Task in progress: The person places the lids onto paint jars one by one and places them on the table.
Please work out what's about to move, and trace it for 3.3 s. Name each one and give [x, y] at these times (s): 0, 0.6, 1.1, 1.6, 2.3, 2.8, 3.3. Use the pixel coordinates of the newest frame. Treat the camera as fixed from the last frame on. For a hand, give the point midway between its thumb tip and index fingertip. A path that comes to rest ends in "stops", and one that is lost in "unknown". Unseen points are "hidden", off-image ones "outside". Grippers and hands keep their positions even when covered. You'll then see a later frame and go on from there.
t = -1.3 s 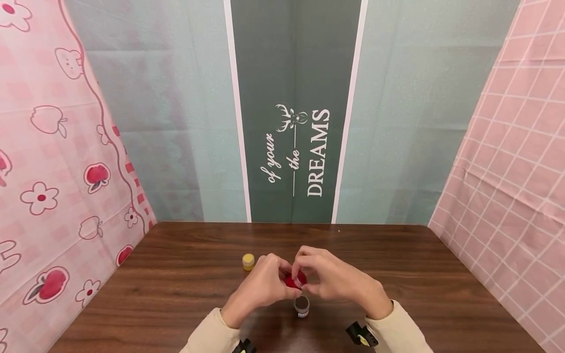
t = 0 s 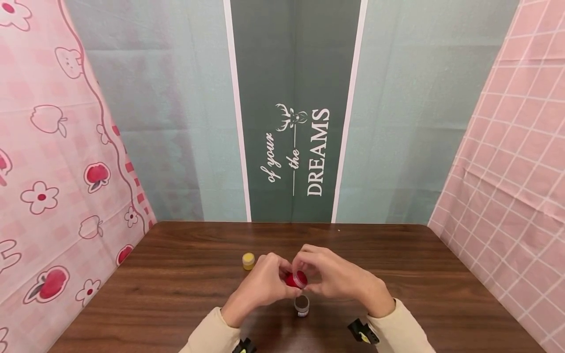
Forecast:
red paint jar: [292, 280] [292, 280] [291, 280] [292, 280] [291, 281] [289, 270] [289, 267]
clear jar lid with red paint: [300, 277] [300, 277] [299, 277] [300, 277] [299, 279] [295, 268] [291, 262]
left hand: [307, 290] [305, 290] [306, 290] [307, 291] [305, 291] [300, 280] [295, 273]
right hand: [305, 287] [303, 285] [306, 287] [303, 287] [303, 287] [310, 274] [315, 271]

